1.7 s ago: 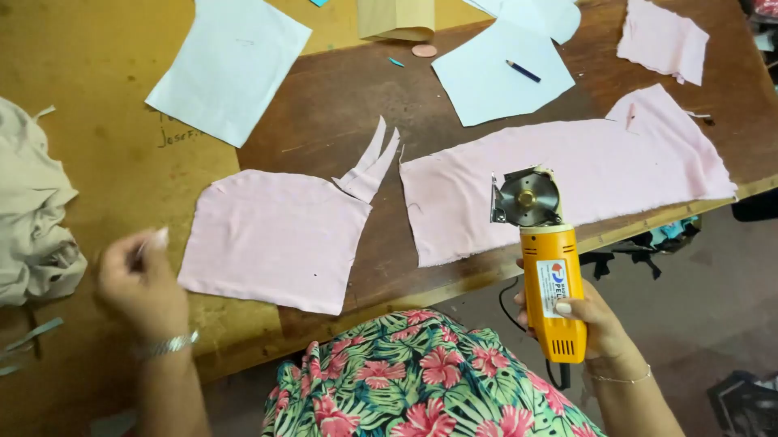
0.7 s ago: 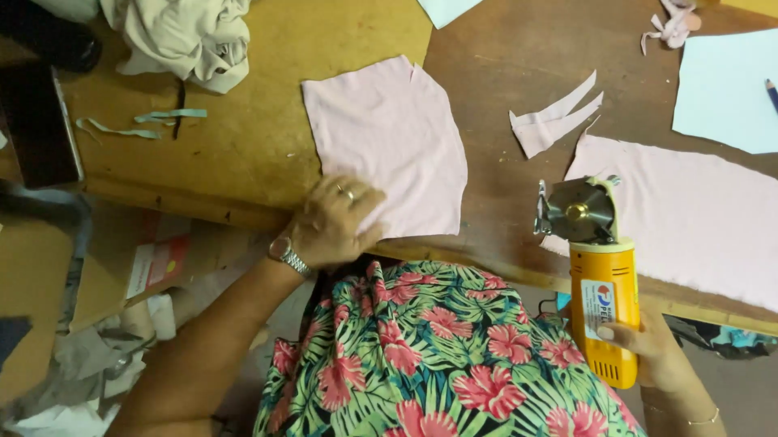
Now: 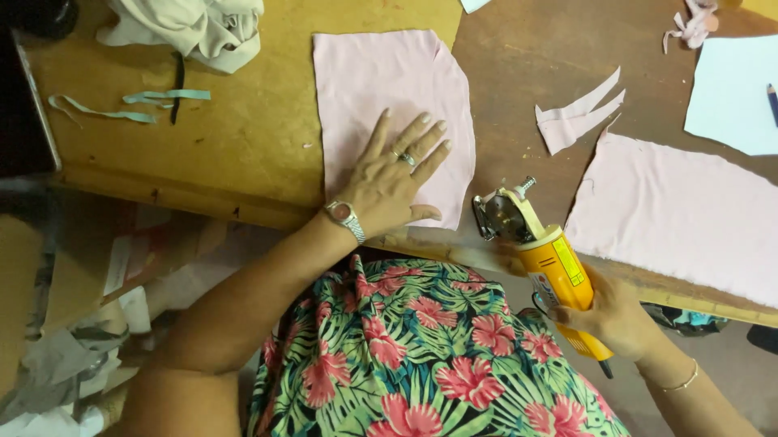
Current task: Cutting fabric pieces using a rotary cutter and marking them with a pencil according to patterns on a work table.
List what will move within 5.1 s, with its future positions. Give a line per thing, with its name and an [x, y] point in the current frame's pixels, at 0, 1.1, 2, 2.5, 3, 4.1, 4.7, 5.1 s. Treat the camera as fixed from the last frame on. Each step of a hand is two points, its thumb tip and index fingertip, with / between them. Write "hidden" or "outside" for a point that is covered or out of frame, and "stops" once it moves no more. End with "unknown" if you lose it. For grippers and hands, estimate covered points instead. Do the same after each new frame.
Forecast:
yellow electric rotary cutter: [550, 265] [546, 255] [539, 234] [533, 229] [535, 230] [524, 226] [506, 207] [493, 184]
pink fabric panel: [391, 124] [391, 125] [402, 132] [404, 132] [402, 126] [401, 122] [418, 127] [408, 133]
left hand: [442, 214]/[451, 142] [449, 204]/[451, 211] [412, 177]/[406, 109] [410, 181]/[404, 109] [454, 211]/[446, 214] [442, 219]/[439, 234] [459, 229]/[451, 234] [439, 225]/[435, 229]
right hand: [552, 312]/[554, 289] [548, 303]/[557, 279] [539, 285]/[543, 244] [529, 278]/[537, 238] [533, 280]/[539, 242] [518, 276]/[526, 234] [483, 257]/[506, 233] [467, 229]/[492, 211]

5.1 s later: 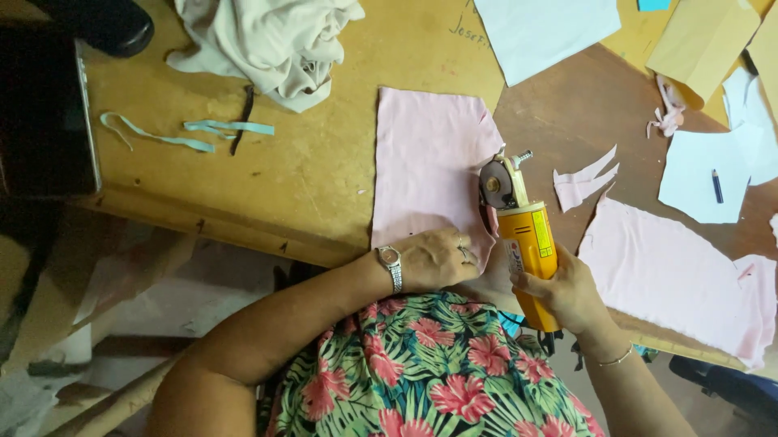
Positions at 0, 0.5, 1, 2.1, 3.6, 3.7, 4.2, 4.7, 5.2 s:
yellow electric rotary cutter: [526, 239] [522, 212] [523, 183] [618, 262] [523, 188] [523, 185] [524, 172] [623, 185] [679, 395]
pink fabric panel: [430, 177] [431, 179] [432, 182] [429, 202] [429, 202] [429, 202] [429, 202] [434, 197] [404, 158]
curved pink fabric offcut: hidden [479, 161] [479, 161] [529, 96] [598, 140] stops
left hand: [467, 269]/[462, 272] [464, 267]/[459, 273] [471, 277]/[458, 274] [489, 95]/[507, 92] [457, 175]/[461, 120] [456, 175]/[463, 118] [456, 174]/[461, 121] [446, 130]/[447, 101] [518, 156]/[532, 114]
right hand: [505, 278]/[521, 261] [501, 247]/[518, 232] [503, 219]/[520, 203] [597, 300]/[594, 269] [506, 225]/[522, 207] [502, 223]/[518, 206] [503, 207]/[518, 190] [605, 228]/[590, 194] [663, 425]/[650, 372]

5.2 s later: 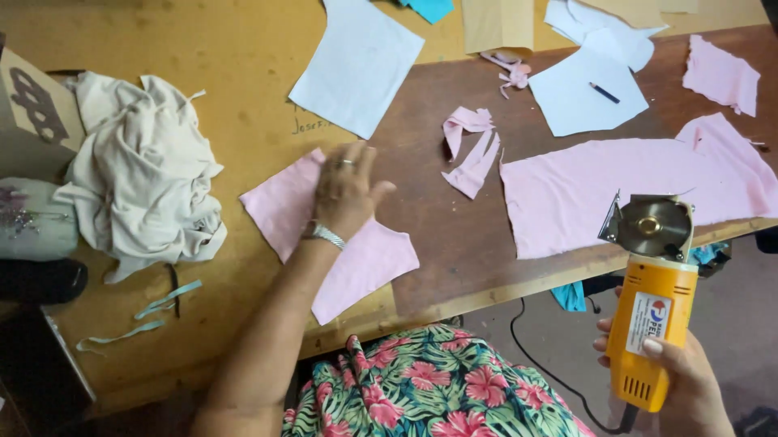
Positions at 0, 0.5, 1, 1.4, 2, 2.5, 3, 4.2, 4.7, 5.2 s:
yellow electric rotary cutter: [653, 301] [685, 325] [754, 334] outside outside outside outside [758, 165] [764, 163] [764, 163]
pink fabric panel: [328, 233] [290, 255] stops
long pink fabric piece: [626, 185] [626, 185] [626, 185] [626, 185] [626, 185] [626, 185] [626, 185] [536, 218] [579, 204] [569, 205]
forked pink fabric scrap: [473, 170] [463, 128] [501, 111] [458, 109] outside hidden hidden hidden hidden hidden
curved pink fabric offcut: [464, 124] [471, 109] [516, 93] [471, 99] outside hidden hidden hidden hidden hidden
small crumpled pink fabric scrap: [514, 75] [514, 75] [513, 81] [471, 88] outside hidden hidden hidden hidden hidden
left hand: [392, 185]/[373, 154] [454, 118]/[452, 116] [498, 95]/[500, 93] [447, 100]/[459, 90] outside [772, 177]/[775, 159] [544, 191]/[510, 165] [606, 164]/[594, 162] [634, 177]/[650, 182] [618, 148]/[638, 138]
right hand: [648, 339]/[625, 292] [705, 363]/[670, 345] outside/[752, 324] outside/[775, 324] outside outside outside [745, 188]/outside [677, 195]/[640, 152] [698, 149]/[706, 119]

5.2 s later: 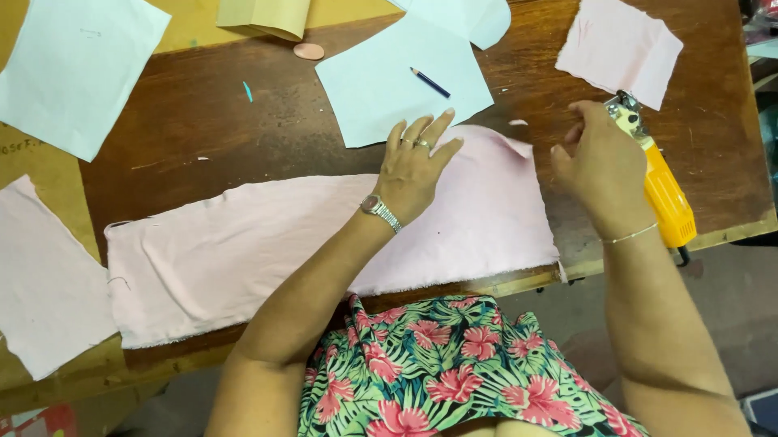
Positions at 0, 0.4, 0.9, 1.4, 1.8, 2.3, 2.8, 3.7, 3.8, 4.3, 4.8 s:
white paper pattern: [404, 85] [404, 85] [404, 85] [404, 85] [413, 90] [406, 114] [395, 153] [474, 224] stops
dark blue pencil: [430, 83] [430, 83] [430, 83] [433, 82] [512, 55] hidden hidden [565, 219] [561, 223] stops
left hand: [436, 156]/[456, 145] [405, 196]/[410, 186] [410, 230]/[404, 187] [372, 138]/[351, 114] [374, 116]/[337, 91] unknown
right hand: [554, 156]/[569, 112] [531, 174]/[522, 152] [515, 145]/[510, 125] [464, 84]/[449, 72] [515, 76]/[499, 54] unknown

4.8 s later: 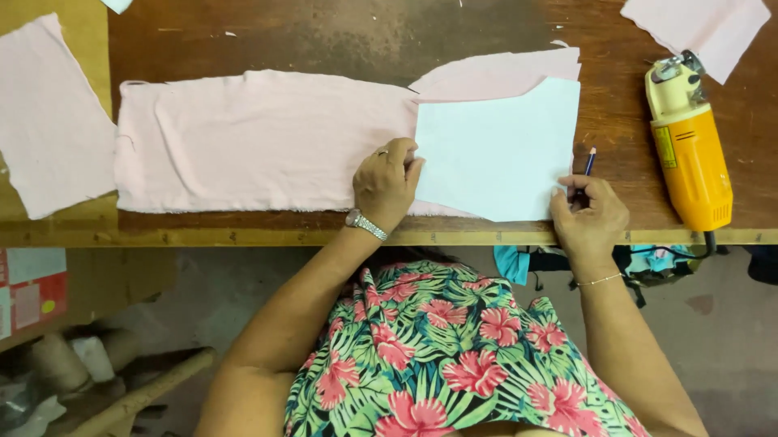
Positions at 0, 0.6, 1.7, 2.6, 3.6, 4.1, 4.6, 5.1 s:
white paper pattern: [498, 155] [505, 148] [502, 149] [487, 144] [475, 155] stops
dark blue pencil: [588, 166] [595, 164] [595, 164] [581, 162] [421, 151] [398, 173] [400, 156] [401, 148]
left hand: [420, 157]/[411, 147] [423, 156]/[420, 152] [422, 155]/[421, 155] [469, 192]/[471, 173] [480, 198]/[480, 179] [479, 199]/[485, 179] [471, 197]/[475, 176] [469, 197]/[474, 174]
right hand: [562, 188]/[566, 178] [565, 182]/[570, 175] [561, 182]/[568, 178] [556, 191]/[563, 179] [427, 151]/[422, 144] [400, 180]/[395, 179] [400, 161]/[395, 158] [402, 152]/[397, 149]

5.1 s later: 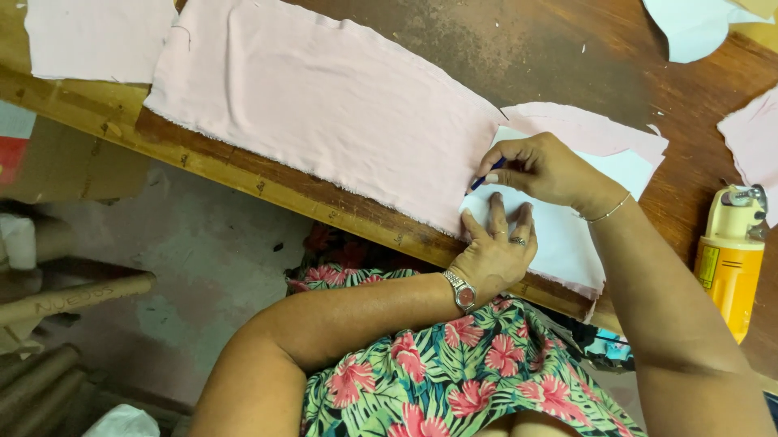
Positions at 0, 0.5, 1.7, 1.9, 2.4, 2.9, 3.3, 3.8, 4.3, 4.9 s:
white paper pattern: [562, 212] [562, 212] [575, 203] [572, 203] [577, 205] [570, 217] stops
dark blue pencil: [486, 175] [509, 131] [600, 263] [599, 260] [603, 248] [596, 261] stops
left hand: [516, 244]/[529, 224] [515, 246]/[527, 223] [495, 236]/[510, 226] [490, 237]/[507, 225] [510, 227]/[529, 212] [502, 237]/[520, 218] stops
right hand: [481, 177]/[476, 173] [502, 136]/[501, 131] [585, 279]/[588, 265] [585, 278]/[588, 265] [575, 271]/[591, 252] [589, 280]/[588, 266] [600, 279]/[587, 271] stops

